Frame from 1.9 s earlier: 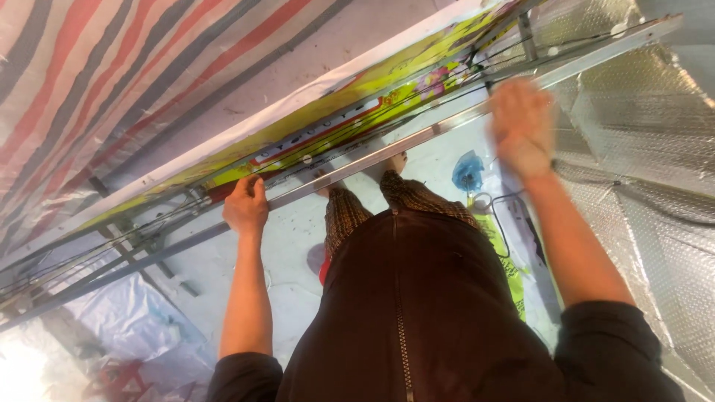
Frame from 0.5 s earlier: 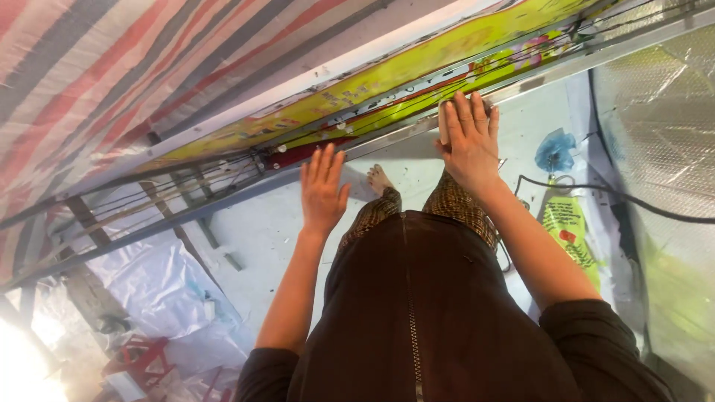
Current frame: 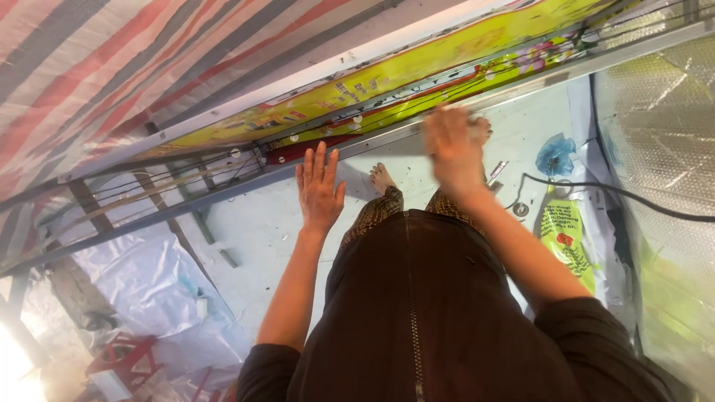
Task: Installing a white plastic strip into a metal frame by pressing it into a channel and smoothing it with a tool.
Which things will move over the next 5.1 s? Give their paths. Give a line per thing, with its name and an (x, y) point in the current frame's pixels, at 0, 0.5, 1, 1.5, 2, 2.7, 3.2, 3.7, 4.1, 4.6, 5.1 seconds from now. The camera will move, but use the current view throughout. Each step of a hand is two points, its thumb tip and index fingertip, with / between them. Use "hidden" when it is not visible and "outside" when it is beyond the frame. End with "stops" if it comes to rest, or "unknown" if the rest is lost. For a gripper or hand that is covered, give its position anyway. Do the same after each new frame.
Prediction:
brown folded smoothing pad: (460, 126) (501, 112) (551, 95) (534, 105) (504, 126) (459, 158) (359, 168) (343, 174) (342, 168) (321, 179) (210, 218)
left hand: (344, 181)/(336, 151) (344, 183)/(336, 151) (341, 183)/(334, 153) (343, 180)/(331, 150) (348, 170)/(329, 145) (452, 165)/(448, 158) (376, 174)/(373, 152) (366, 185)/(347, 155) (353, 183)/(353, 146) (338, 191)/(319, 160) (226, 230)/(197, 204)
right hand: (440, 142)/(431, 113) (433, 153)/(409, 125) (547, 119)/(538, 86) (531, 115)/(532, 87) (575, 92)/(592, 58) (462, 147)/(447, 136) (523, 78)/(521, 66) (520, 79)/(519, 81) (520, 79)/(519, 80) (521, 78)/(520, 80) (457, 106)/(457, 93)

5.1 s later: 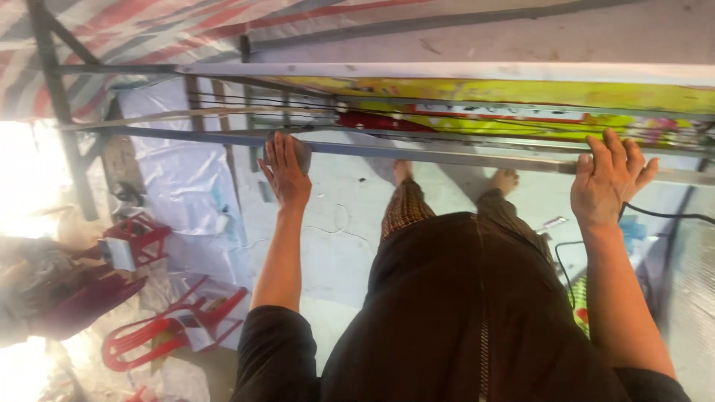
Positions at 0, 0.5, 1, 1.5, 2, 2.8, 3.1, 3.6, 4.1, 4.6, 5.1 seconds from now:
brown folded smoothing pad: (290, 155) (237, 149) (220, 149) (360, 165) (516, 181) outside outside outside outside outside outside
left hand: (298, 172)/(287, 137) (243, 159)/(226, 130) (231, 162)/(223, 140) (357, 163)/(361, 152) (350, 139)/(353, 126) (455, 157)/(458, 143) (538, 175)/(537, 150) (525, 171)/(524, 150) (492, 165)/(502, 152) (494, 166)/(503, 151) (504, 160)/(513, 150)
right hand: (586, 152)/(591, 139) (581, 146)/(575, 140) (576, 150)/(568, 148) (369, 170)/(376, 148) (508, 192)/(502, 157) (675, 209)/(712, 171) outside outside outside outside outside

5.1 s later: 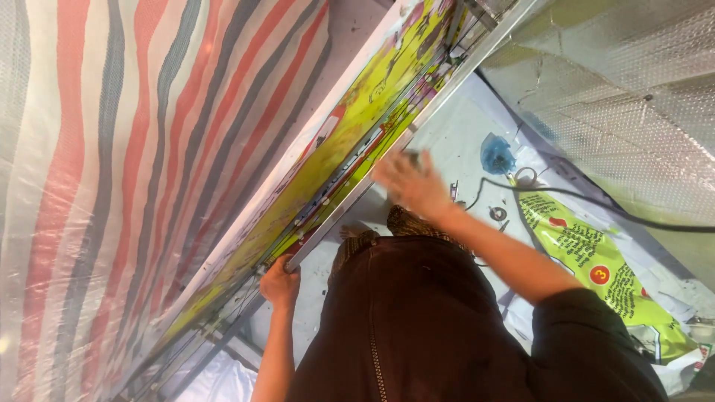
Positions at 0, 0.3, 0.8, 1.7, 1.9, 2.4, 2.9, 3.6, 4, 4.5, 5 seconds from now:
brown folded smoothing pad: (409, 165) (406, 164) (402, 162) (215, 337) (209, 340) (215, 313) (210, 313) (233, 284) (226, 250) (228, 257) (239, 241)
left hand: (295, 266)/(291, 258) (296, 264)/(291, 255) (301, 276)/(282, 259) (182, 337)/(157, 335) (198, 319)/(177, 308) (206, 321)/(176, 310) (206, 313)/(184, 295) (209, 301)/(198, 288) (210, 303)/(200, 289) (214, 285)/(210, 277) (215, 286)/(210, 280)
right hand: (418, 182)/(381, 161) (458, 142)/(436, 108) (391, 183)/(376, 159) (207, 322)/(208, 329) (195, 330)/(199, 328) (189, 298)/(205, 292) (195, 295)/(199, 300) (191, 284)/(191, 280) (211, 276)/(218, 271) (206, 277)/(215, 275) (220, 265)/(223, 259)

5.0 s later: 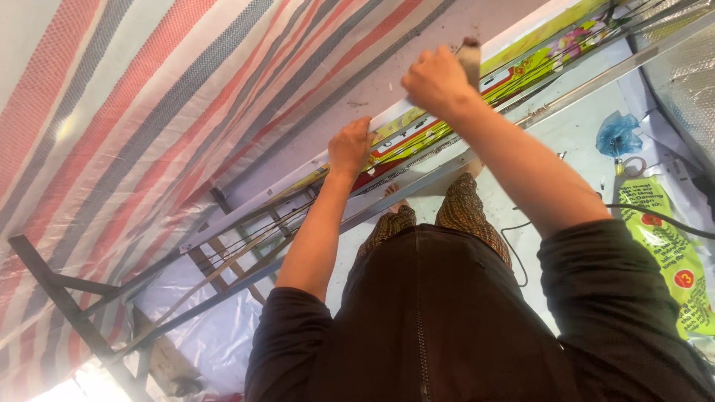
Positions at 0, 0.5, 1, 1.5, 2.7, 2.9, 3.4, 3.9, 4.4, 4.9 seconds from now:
brown folded smoothing pad: (468, 63) (471, 74) (514, 29) (522, 21) outside outside outside outside (572, 6) (556, 23)
left hand: (370, 135)/(368, 126) (407, 107)/(398, 93) (404, 117)/(395, 111) (445, 93)/(435, 82) (466, 83)/(458, 69) (498, 62)/(489, 32) (502, 58)/(498, 41) (510, 52)/(540, 12) (508, 74)/(532, 34) (496, 93)/(508, 68)
right hand: (416, 96)/(418, 91) (421, 92)/(427, 95) (456, 86)/(460, 70) (468, 65)/(470, 62) (517, 53)/(510, 39) (511, 53)/(516, 32) (542, 38)/(534, 24) (543, 29)/outside (555, 30)/(544, 5) (536, 53)/(524, 26)

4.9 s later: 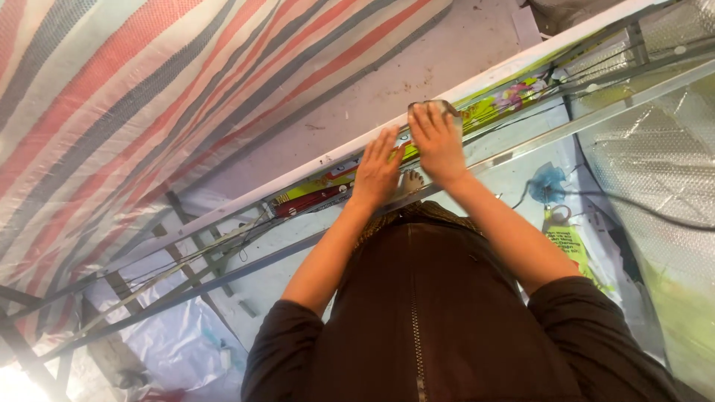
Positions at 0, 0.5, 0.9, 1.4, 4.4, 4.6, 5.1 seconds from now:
brown folded smoothing pad: (438, 116) (374, 153) (482, 108) (659, 28) hidden outside outside
left hand: (392, 164)/(400, 146) (349, 185)/(341, 155) (363, 188)/(358, 153) (459, 126)/(471, 80) outside outside outside
right hand: (424, 137)/(410, 116) (362, 176)/(345, 156) (474, 136)/(470, 111) (650, 56)/(665, 23) outside outside outside

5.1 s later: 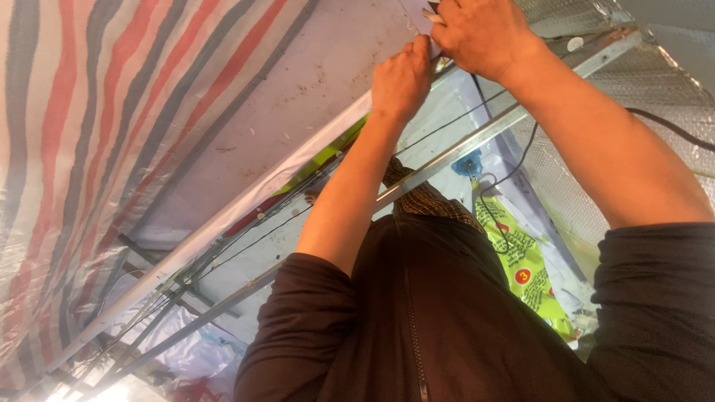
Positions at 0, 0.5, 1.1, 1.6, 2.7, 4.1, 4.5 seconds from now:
brown folded smoothing pad: (436, 13) (422, 20) (296, 102) (258, 142) (248, 186) (245, 192) (242, 194)
left hand: (439, 55)/(420, 52) (333, 185)/(337, 159) (298, 225)/(289, 212) (256, 231)/(260, 220) (252, 204)/(270, 206) (251, 205)/(271, 218) (249, 209)/(238, 202)
right hand: (450, 35)/(451, 36) (444, 38)/(432, 39) (306, 100)/(309, 113) (275, 137)/(266, 145) (248, 192)/(254, 183) (256, 205)/(255, 187) (253, 207)/(252, 189)

